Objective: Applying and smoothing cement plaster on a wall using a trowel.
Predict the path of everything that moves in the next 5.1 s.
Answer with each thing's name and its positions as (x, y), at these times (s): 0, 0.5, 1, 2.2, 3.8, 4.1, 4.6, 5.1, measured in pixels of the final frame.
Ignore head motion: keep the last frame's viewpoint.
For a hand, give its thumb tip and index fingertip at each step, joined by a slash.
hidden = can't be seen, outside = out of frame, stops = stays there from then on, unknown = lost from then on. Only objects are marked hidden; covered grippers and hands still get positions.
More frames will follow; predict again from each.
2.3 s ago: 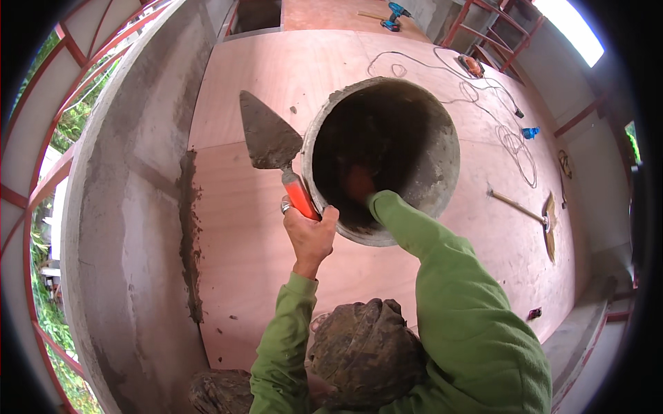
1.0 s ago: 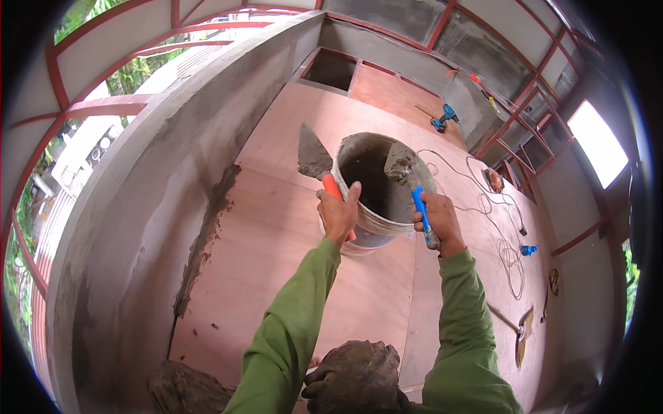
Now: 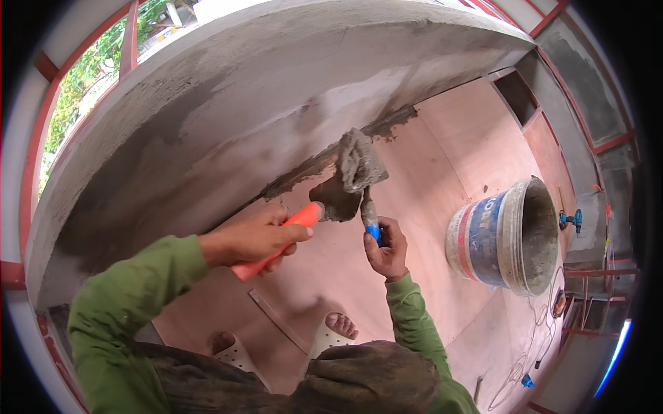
orange-handled trowel: (329, 205) (275, 231) (231, 253) (237, 270) (233, 271) (232, 274) (211, 268) (190, 273)
blue-handled trowel: (367, 199) (340, 200) (308, 240) (370, 228) (321, 200) (311, 193) (295, 192) (277, 198)
left hand: (312, 229)/(295, 239) (255, 275)/(243, 282) (211, 297)/(209, 297) (218, 310)/(216, 302) (215, 313)/(214, 303) (214, 315)/(213, 305) (196, 310)/(195, 301) (176, 317)/(175, 308)
right hand: (366, 234)/(372, 221) (326, 236)/(336, 223) (318, 248)/(320, 235) (365, 250)/(361, 251) (314, 217)/(313, 223) (302, 216)/(303, 215) (286, 221)/(290, 217) (265, 225)/(277, 212)

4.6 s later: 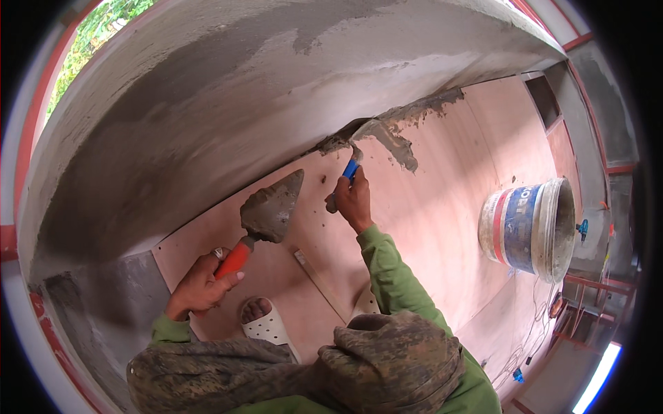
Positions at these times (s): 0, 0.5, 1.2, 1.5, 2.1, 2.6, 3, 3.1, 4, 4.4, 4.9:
orange-handled trowel: (263, 223) (234, 229) (244, 230) (246, 229) (238, 225) (243, 227) (243, 223) (243, 222) (249, 222) (251, 220) (255, 223)
blue-handled trowel: (355, 149) (339, 152) (390, 142) (381, 146) (344, 167) (391, 160) (378, 150) (375, 151) (394, 140) (368, 170) (429, 182)
left hand: (242, 273)/(236, 263) (215, 282)/(209, 272) (225, 282)/(219, 276) (227, 280)/(219, 274) (217, 277)/(214, 269) (221, 279)/(218, 266) (220, 277)/(215, 267) (221, 275)/(215, 267) (223, 274)/(218, 268) (226, 272)/(222, 267) (232, 275)/(226, 270)
right hand: (343, 178)/(345, 175) (323, 179)/(334, 167) (396, 163)/(394, 152) (391, 166)/(386, 155) (339, 197)/(351, 172) (392, 193)/(395, 173) (372, 172)/(378, 167) (362, 175)/(370, 169) (387, 158)/(395, 157) (368, 202)/(372, 189) (426, 210)/(429, 201)

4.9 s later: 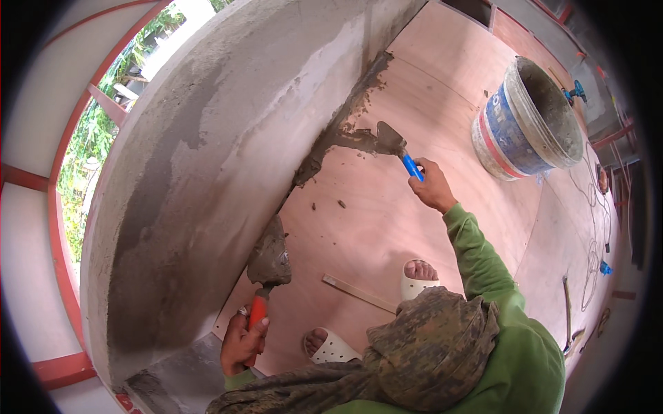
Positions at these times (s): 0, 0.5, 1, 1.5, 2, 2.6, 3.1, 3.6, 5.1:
orange-handled trowel: (268, 270) (269, 273) (286, 268) (288, 271) (284, 268) (287, 267) (289, 263) (289, 265) (299, 267)
blue-handled trowel: (401, 152) (414, 160) (423, 166) (417, 157) (419, 150) (407, 149) (380, 125) (379, 107) (379, 122)
left hand: (267, 319)/(264, 317) (270, 321)/(266, 319) (278, 315)/(275, 311) (287, 316)/(283, 315) (288, 316)/(283, 315) (289, 314)/(285, 310) (289, 312)/(285, 309) (289, 313)/(285, 312) (294, 316)/(291, 313)
right hand: (412, 178)/(412, 168) (425, 188)/(430, 172) (436, 179)/(436, 165) (434, 162)/(429, 151) (435, 156)/(429, 143) (424, 154)/(417, 143) (399, 131)/(393, 121) (394, 114)/(391, 103) (376, 125)/(375, 138)

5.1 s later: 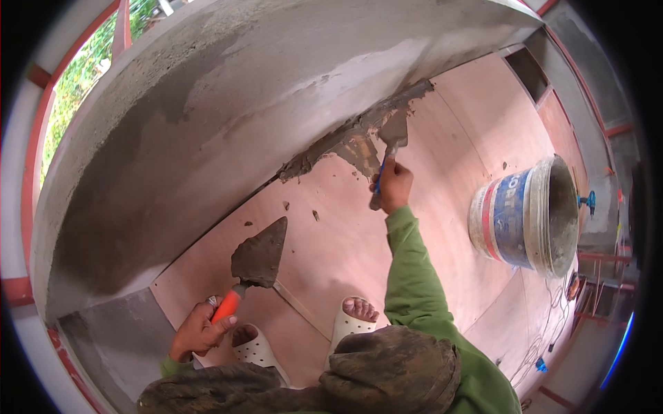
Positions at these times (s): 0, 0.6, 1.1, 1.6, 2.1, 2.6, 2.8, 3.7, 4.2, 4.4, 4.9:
orange-handled trowel: (254, 269) (249, 263) (248, 263) (243, 266) (245, 269) (247, 269) (248, 269) (243, 270) (228, 266) (235, 262) (240, 248)
blue-handled trowel: (391, 151) (385, 135) (349, 162) (380, 154) (411, 138) (389, 147) (373, 157) (316, 197) (322, 213) (330, 207) (315, 220)
left hand: (234, 317)/(232, 310) (231, 312)/(226, 311) (229, 313)/(226, 306) (228, 315)/(224, 307) (230, 318)/(226, 311) (231, 317)/(227, 312) (231, 319)/(227, 312) (230, 319)/(227, 311) (219, 312)/(219, 310) (228, 304)/(223, 304) (233, 288)/(230, 292)
right hand: (387, 153)/(379, 164) (388, 140)/(387, 154) (345, 169)/(345, 183) (382, 166)/(381, 174) (412, 140)/(413, 148) (394, 153)/(397, 163) (381, 165)/(384, 173) (319, 209)/(325, 212) (336, 226)/(335, 232) (343, 230)/(342, 231) (320, 231)/(324, 217)

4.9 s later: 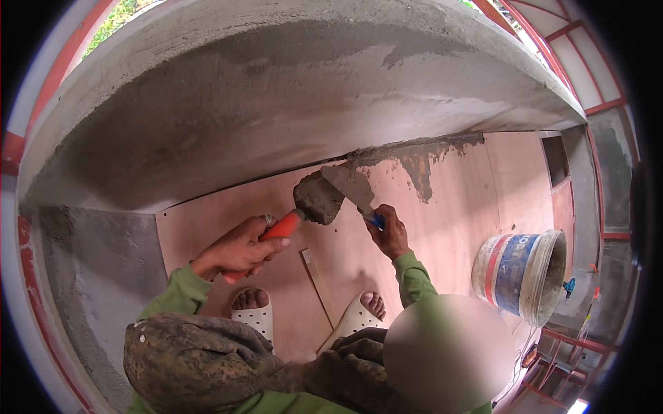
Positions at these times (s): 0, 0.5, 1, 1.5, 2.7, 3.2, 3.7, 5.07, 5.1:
orange-handled trowel: (312, 204) (320, 208) (323, 183) (339, 188) (311, 231) (314, 236) (294, 239) (305, 253) (305, 253)
blue-handled trowel: (366, 209) (393, 211) (391, 191) (379, 189) (376, 185) (384, 177) (381, 191) (361, 163) (361, 164)
left hand: (290, 242)/(276, 246) (290, 243)/(280, 249) (300, 216)/(285, 209) (313, 218)/(298, 213) (282, 268)/(269, 258) (285, 273)/(271, 262) (267, 279)/(260, 272) (276, 291)/(262, 284) (276, 291)/(262, 283)
right hand: (366, 221)/(377, 209) (399, 218)/(403, 207) (404, 209)/(406, 190) (395, 205)/(394, 190) (393, 200)/(395, 190) (401, 192)/(404, 185) (397, 204)/(398, 195) (381, 172)/(379, 161) (381, 172)/(379, 161)

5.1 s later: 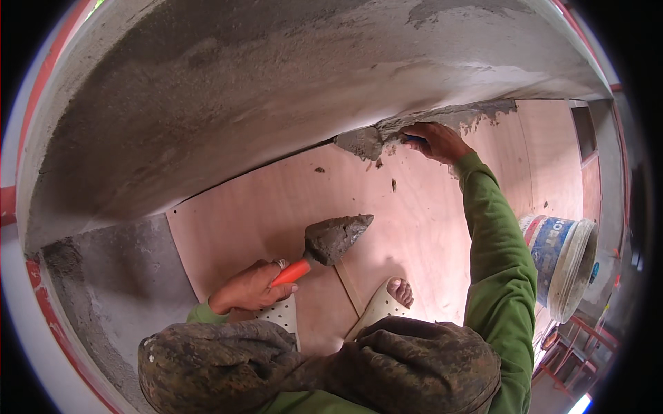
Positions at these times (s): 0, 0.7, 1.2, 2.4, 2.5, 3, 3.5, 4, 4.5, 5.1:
orange-handled trowel: (325, 244) (321, 246) (305, 208) (315, 179) (313, 179) (316, 205) (315, 227) (318, 241) (328, 247) (318, 236)
blue-handled trowel: (384, 137) (424, 152) (411, 164) (360, 164) (357, 163) (357, 154) (365, 156) (344, 159) (366, 145) (442, 152)
left hand: (296, 288)/(281, 279) (293, 292)/(280, 282) (280, 254)/(270, 246) (303, 216)/(286, 216) (301, 215)/(284, 216) (294, 244)/(283, 241) (294, 268)/(281, 260) (297, 282)/(283, 279) (302, 289)/(287, 281) (292, 279)/(278, 279)
right hand: (407, 146)/(404, 133) (445, 160)/(443, 149) (431, 187)/(434, 172) (373, 178)/(372, 161) (370, 176)/(369, 160) (370, 165)/(369, 152) (377, 170)/(378, 155) (358, 167)/(356, 158) (377, 150)/(379, 143) (454, 166)/(457, 166)

